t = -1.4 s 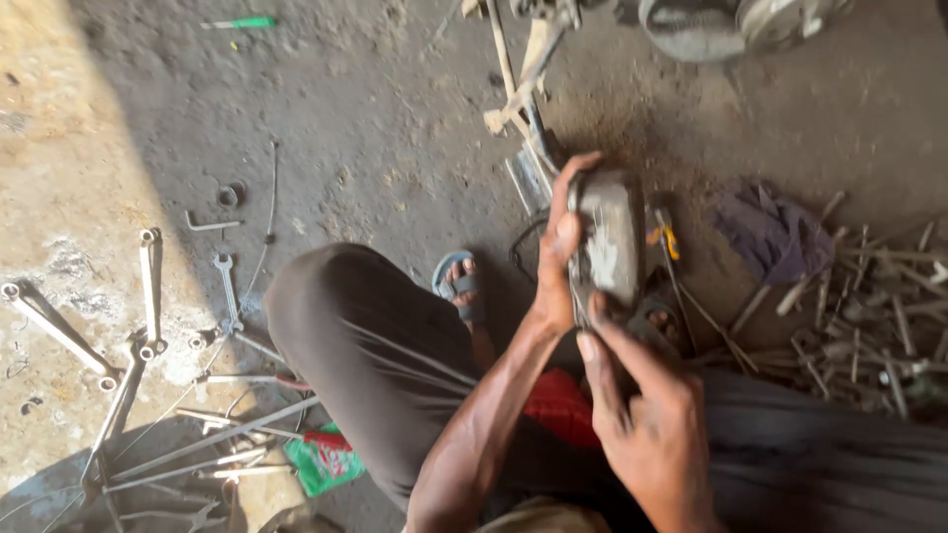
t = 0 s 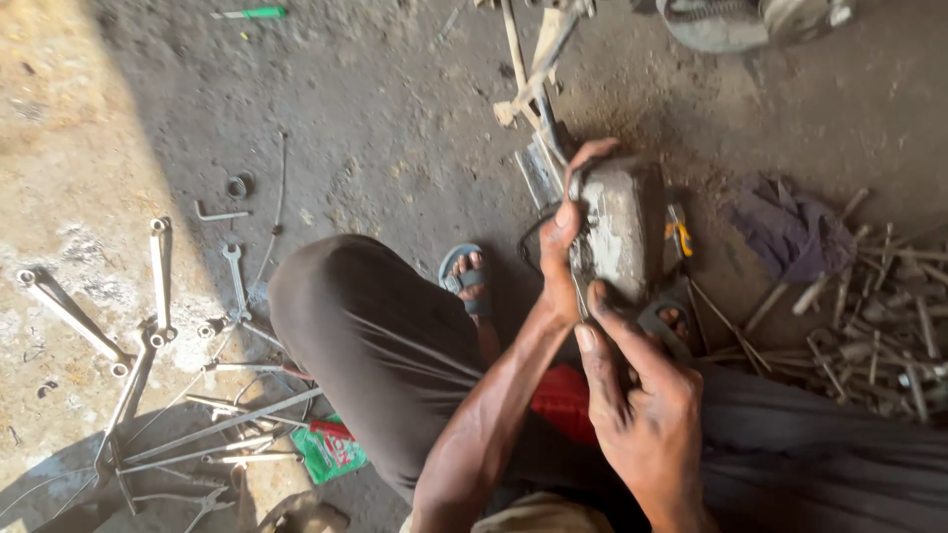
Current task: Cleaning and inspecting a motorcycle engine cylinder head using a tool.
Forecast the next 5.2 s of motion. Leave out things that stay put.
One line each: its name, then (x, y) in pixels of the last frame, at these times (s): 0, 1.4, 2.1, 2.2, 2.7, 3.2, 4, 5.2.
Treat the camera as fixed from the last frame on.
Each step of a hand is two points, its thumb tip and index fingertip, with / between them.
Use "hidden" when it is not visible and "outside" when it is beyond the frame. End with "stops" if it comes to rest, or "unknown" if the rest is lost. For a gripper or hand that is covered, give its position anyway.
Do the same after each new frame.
grey metal cylinder head cover: (618, 230) (630, 237) (621, 231) (633, 239) (606, 251) (599, 231) (650, 248) (643, 254)
flat steel hacksaw blade: (604, 343) (638, 334) (649, 321) (665, 295) (635, 349) (635, 309) (654, 309) (650, 324)
left hand: (569, 217)/(610, 158) (605, 234)/(620, 161) (603, 232)/(594, 150) (603, 238)/(603, 155) (569, 234)/(592, 151) (550, 230)/(606, 153) (621, 243)/(622, 166) (629, 254)/(612, 166)
right hand: (588, 337)/(597, 299) (631, 334)/(650, 301) (640, 331)/(661, 303) (648, 314)/(671, 282) (630, 352)/(647, 316) (634, 338)/(649, 301) (638, 322)/(660, 293) (638, 327)/(659, 297)

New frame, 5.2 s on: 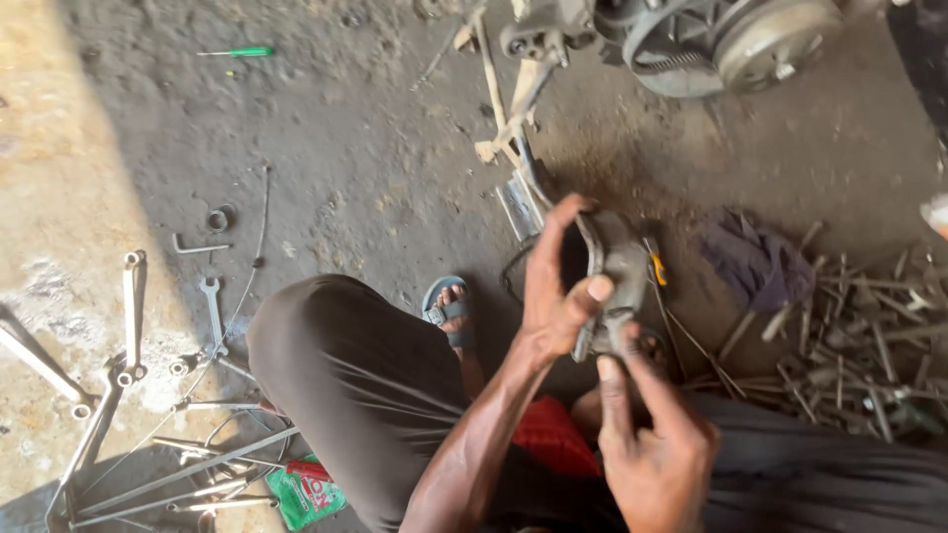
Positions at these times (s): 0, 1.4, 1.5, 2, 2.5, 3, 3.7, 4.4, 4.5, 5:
grey metal cylinder head cover: (612, 275) (570, 252) (567, 248) (556, 244) (550, 244) (560, 242) (588, 241) (609, 244) (589, 228) (586, 226)
flat steel hacksaw blade: (621, 343) (606, 321) (603, 314) (609, 319) (606, 313) (600, 327) (593, 348) (594, 322) stops
left hand: (598, 277)/(579, 192) (521, 261)/(514, 191) (534, 261)/(521, 193) (515, 267)/(501, 194) (518, 266)/(490, 191) (530, 254)/(509, 182) (530, 210)/(546, 174) (530, 215)/(547, 179) (542, 204)/(552, 177) (536, 199)/(565, 189)
right hand: (610, 347)/(628, 317) (587, 342)/(610, 310) (588, 347)/(610, 314) (589, 348)/(610, 317) (587, 342)/(610, 308) (588, 354)/(608, 323) (583, 358)/(604, 325) (586, 345)/(605, 310) stops

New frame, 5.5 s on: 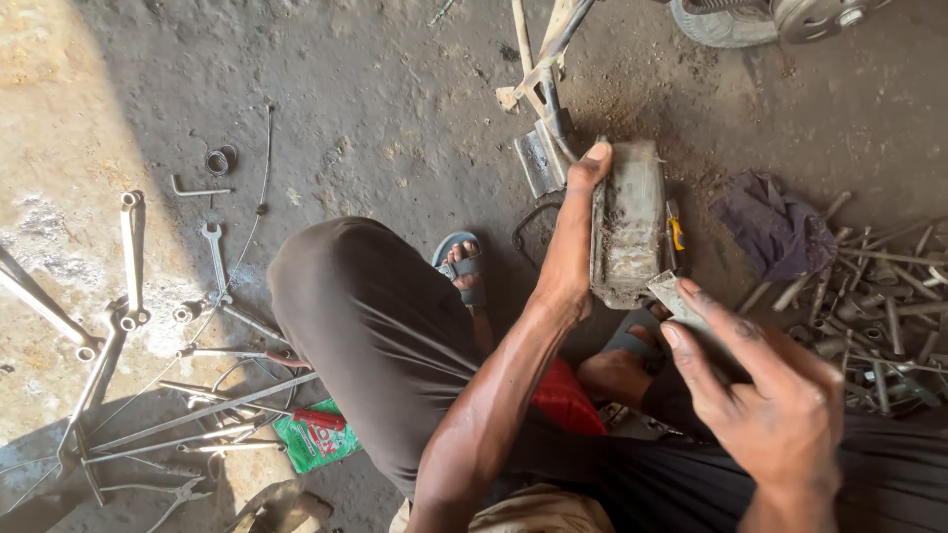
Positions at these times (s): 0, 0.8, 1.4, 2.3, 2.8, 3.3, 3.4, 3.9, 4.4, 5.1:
grey metal cylinder head cover: (630, 222) (635, 222) (638, 224) (601, 206) (582, 203) (574, 202) (569, 202) stops
flat steel hacksaw blade: (684, 314) (688, 313) (673, 306) (654, 269) (653, 300) (642, 256) (618, 271) (620, 260) (620, 305) (585, 336)
left hand: (582, 154)/(633, 163) (588, 159)/(636, 169) (603, 164)/(631, 167) (538, 179)/(562, 171) (517, 185)/(548, 173) (496, 207)/(548, 168) (492, 207)/(548, 167) (490, 205)/(546, 168) (492, 201)/(537, 163) (493, 201)/(560, 163)
right hand: (684, 328)/(706, 283) (683, 332)/(642, 296) (711, 343)/(653, 296) (658, 313)/(655, 268) (636, 307)/(651, 269) (641, 296)/(649, 263) (637, 299)/(644, 264) (632, 300)/(637, 263) (599, 311)/(623, 285) (585, 317)/(603, 282)

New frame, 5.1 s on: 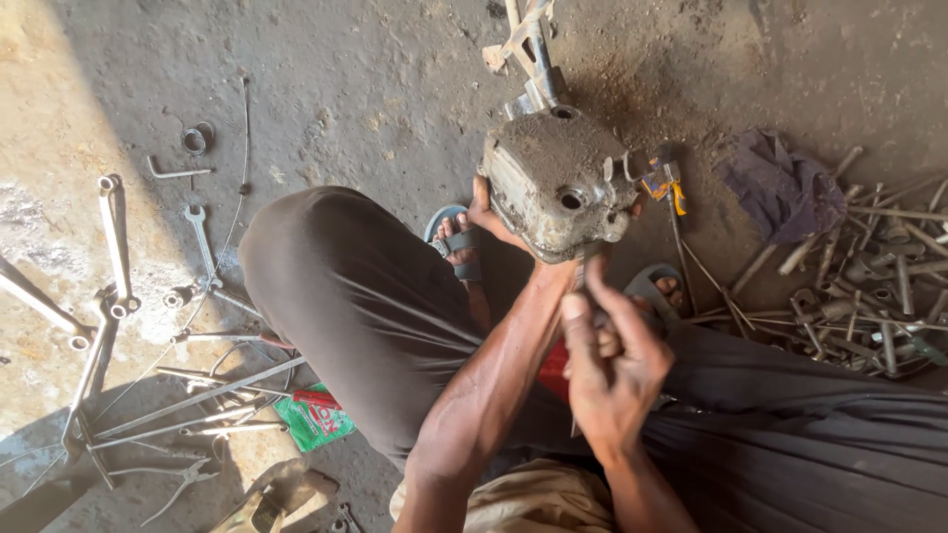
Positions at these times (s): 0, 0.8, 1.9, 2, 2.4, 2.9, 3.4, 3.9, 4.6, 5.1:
grey metal cylinder head cover: (558, 182) (562, 177) (596, 194) (599, 189) (594, 193) (602, 194) (601, 189) (596, 188) (615, 197) (621, 189)
flat steel hacksaw blade: (578, 318) (581, 327) (658, 249) (657, 240) (648, 254) (662, 250) (732, 330) (683, 268) (730, 281) (739, 279)
left hand: (477, 177)/(548, 133) (461, 208)/(526, 189) (523, 155)/(613, 157) (524, 153)/(608, 158) (517, 159)/(601, 161) (519, 156)/(597, 148) (506, 170)/(561, 143) (507, 170)/(576, 146) (513, 193)/(577, 184) (499, 203)/(552, 206)
right hand: (577, 299)/(595, 261) (587, 292)/(606, 254) (684, 284)/(669, 247) (690, 284)/(663, 247) (664, 295)/(659, 249) (667, 289)/(674, 252) (673, 286)/(676, 243) (675, 278)/(685, 230) (700, 270)/(714, 237) (706, 272)/(717, 234)

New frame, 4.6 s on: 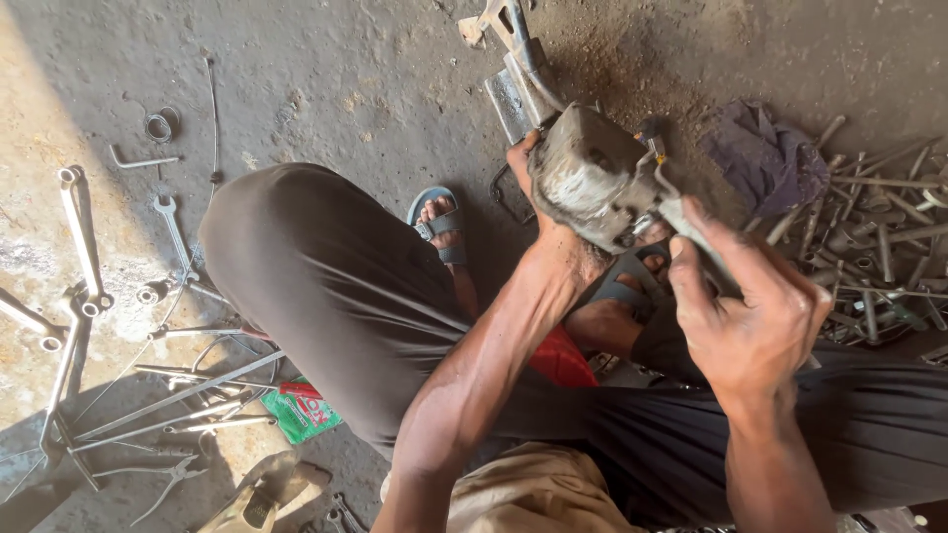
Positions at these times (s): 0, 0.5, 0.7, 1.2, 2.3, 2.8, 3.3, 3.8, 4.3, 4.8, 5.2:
grey metal cylinder head cover: (595, 176) (602, 169) (590, 168) (587, 170) (598, 180) (596, 168) (583, 171) (591, 159) (591, 180) (580, 153) (529, 123)
flat steel hacksaw blade: (708, 252) (717, 249) (691, 254) (665, 252) (662, 263) (673, 261) (656, 253) (683, 287) (705, 292) (649, 254) (808, 275)
left hand: (492, 176)/(557, 164) (480, 188)/(533, 188) (488, 175)/(547, 178) (520, 125)/(607, 139) (539, 133)/(622, 161) (533, 131)/(628, 159) (520, 131)/(622, 150) (522, 128)/(625, 143) (517, 138)/(603, 151) (501, 112)/(546, 95) (578, 120)/(463, 69)
right hand: (679, 243)/(691, 208) (684, 244)/(694, 205) (671, 255)/(684, 213) (647, 260)/(656, 222) (643, 261)/(635, 246) (640, 254)/(638, 242) (648, 248)/(645, 232) (647, 257)/(648, 231) (646, 256)/(649, 226) (660, 262)/(671, 233) (778, 268)/(831, 248)

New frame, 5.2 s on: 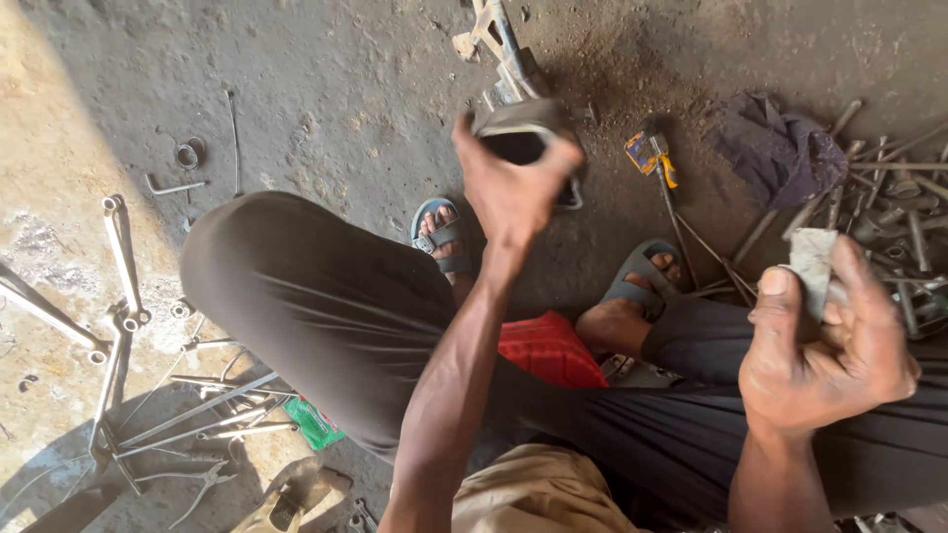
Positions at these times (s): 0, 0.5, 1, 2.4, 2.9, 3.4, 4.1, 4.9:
grey metal cylinder head cover: (527, 141) (600, 189) (628, 237) (649, 182) (564, 182) (509, 195) (584, 212) (605, 239)
flat steel hacksaw blade: (810, 274) (710, 282) (705, 275) outside (662, 115) (732, 117) (908, 124) outside
left hand: (573, 135)/(464, 95) (555, 157)/(563, 133) (586, 157)/(656, 178) (575, 151)/(599, 146) (496, 155)/(523, 153) (449, 152)/(475, 142) (487, 189)/(530, 187) (512, 185)/(548, 172)
right hand: (779, 268)/(831, 246) (727, 230)/(700, 206) (677, 263)/(675, 228) (924, 186)/(899, 167) (669, 114)/(647, 115) unknown

